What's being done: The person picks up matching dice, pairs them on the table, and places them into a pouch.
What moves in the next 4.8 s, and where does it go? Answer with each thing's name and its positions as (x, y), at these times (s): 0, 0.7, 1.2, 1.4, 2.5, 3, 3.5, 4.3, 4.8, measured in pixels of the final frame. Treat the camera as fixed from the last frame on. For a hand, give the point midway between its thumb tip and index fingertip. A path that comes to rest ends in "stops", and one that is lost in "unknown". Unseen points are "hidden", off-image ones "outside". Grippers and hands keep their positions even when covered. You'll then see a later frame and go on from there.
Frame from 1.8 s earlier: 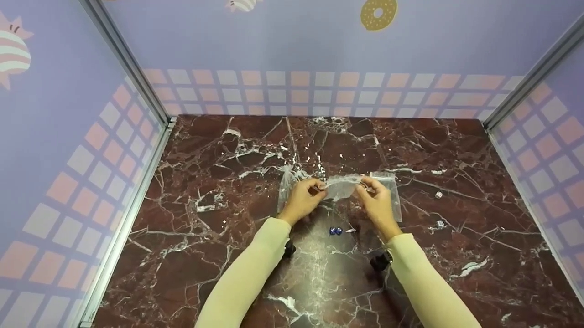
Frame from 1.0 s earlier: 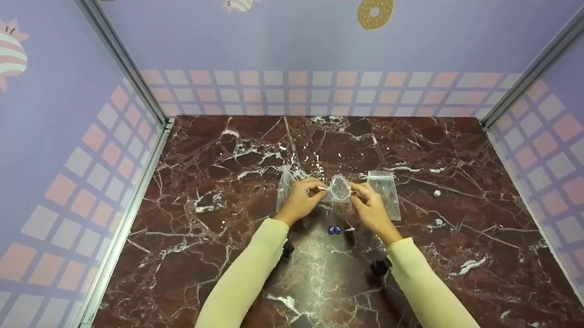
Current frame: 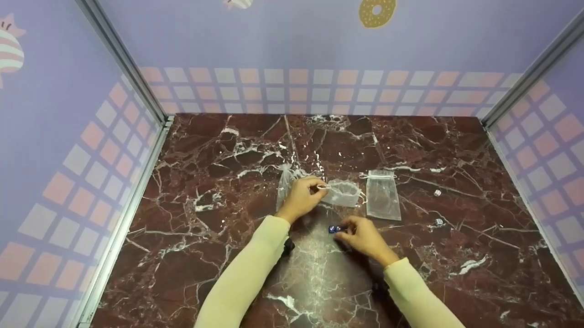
blue die: (339, 229) (345, 206) (353, 178) (350, 181) (339, 208) stops
blue die: (331, 230) (331, 230) (331, 230) (331, 230) (331, 230) (331, 230) (332, 229) (331, 226) (335, 205)
right hand: (335, 227) (341, 204) (349, 176) (346, 179) (342, 193) (341, 203) (329, 226) (328, 224) (331, 203)

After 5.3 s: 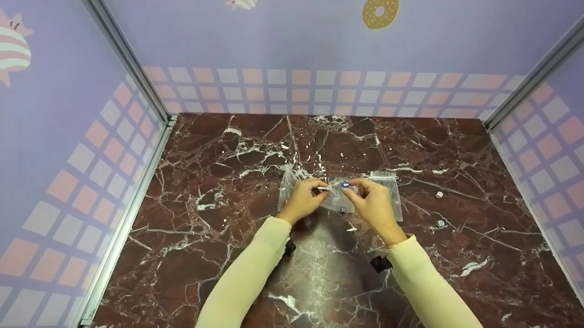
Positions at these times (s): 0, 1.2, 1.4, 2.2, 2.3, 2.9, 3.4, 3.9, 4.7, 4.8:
sheer white drawstring pouch: (339, 197) (339, 195) (339, 194) (338, 195) (338, 195) (336, 195) (334, 194) (333, 192) (331, 182) (331, 182)
blue die: (343, 210) (344, 206) (342, 206) (341, 207) (340, 207) (338, 208) (338, 208) (337, 205) (339, 198) (339, 198)
blue die: (345, 185) (338, 205) (337, 205) (335, 207) (334, 207) (334, 208) (333, 208) (332, 205) (334, 198) (334, 198)
left hand: (326, 187) (325, 189) (323, 188) (319, 184) (317, 183) (310, 179) (300, 170) (296, 166) (312, 168) (319, 171)
right hand: (341, 184) (340, 183) (344, 182) (353, 187) (353, 186) (360, 182) (366, 180) (368, 176) (376, 183) (380, 185)

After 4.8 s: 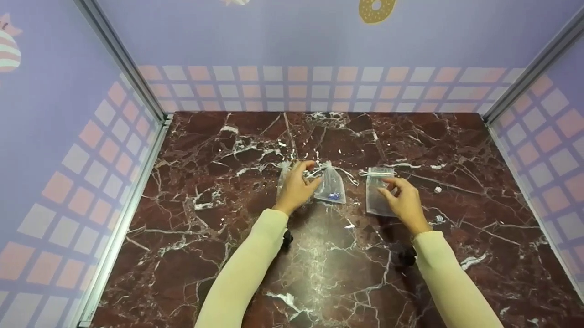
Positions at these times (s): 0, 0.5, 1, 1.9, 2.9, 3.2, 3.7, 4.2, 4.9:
white die: (439, 219) (439, 219) (439, 219) (413, 216) (341, 233) stops
left hand: (316, 168) (352, 179) (375, 192) (373, 197) stops
right hand: (378, 181) (395, 194) (426, 207) (408, 213) (336, 230) (336, 230) (369, 208) (431, 188) (433, 187)

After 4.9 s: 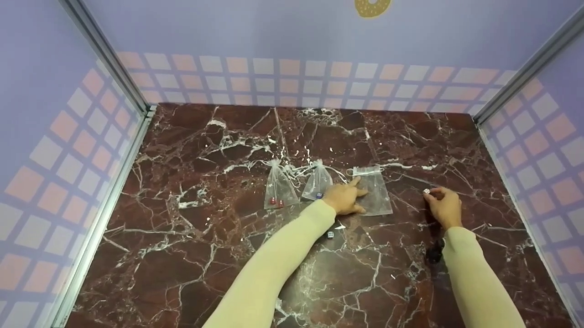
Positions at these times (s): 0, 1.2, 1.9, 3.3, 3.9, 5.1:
white die: (426, 191) (341, 231) (336, 233) stops
left hand: (364, 198) (363, 198) (362, 196) (354, 180) (352, 185) (350, 193)
right hand: (423, 188) (340, 230) (344, 216) (381, 191) (377, 203) (333, 231)

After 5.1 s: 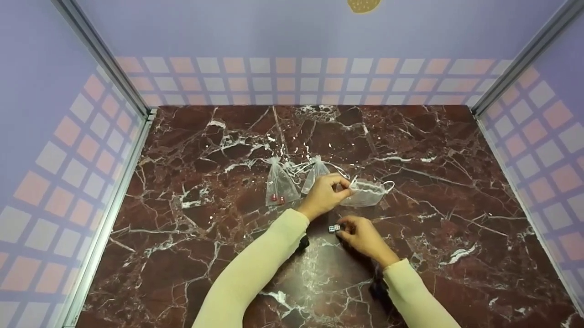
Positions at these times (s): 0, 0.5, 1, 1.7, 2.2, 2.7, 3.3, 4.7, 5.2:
white die: (331, 229) (331, 229) (331, 229) (331, 229) (331, 229) (331, 229) (336, 223) (372, 177) (370, 180)
white die: (337, 227) (344, 220) (367, 188) (359, 200) stops
right hand: (334, 225) (340, 217) (363, 186) (365, 184) (339, 210) (324, 228) (332, 222) (368, 175) (365, 178)

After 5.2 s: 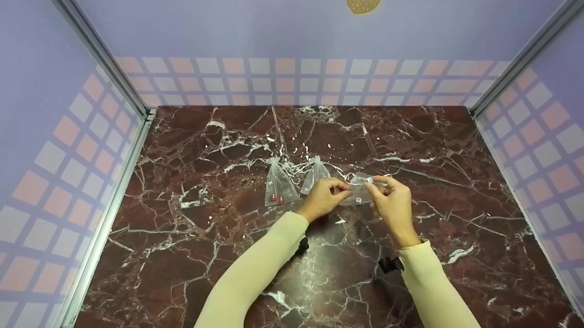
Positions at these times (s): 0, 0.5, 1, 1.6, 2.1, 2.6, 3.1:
white die: (369, 180) (365, 199) (364, 201) (364, 201) (365, 200) stops
white die: (358, 200) (346, 203) (347, 205) (346, 204) (346, 200) stops
left hand: (348, 189) (347, 189) (344, 175) (343, 177) (336, 176) (328, 169) (325, 166)
right hand: (364, 179) (362, 183) (361, 187) (378, 174) (389, 175) (398, 171) (401, 165)

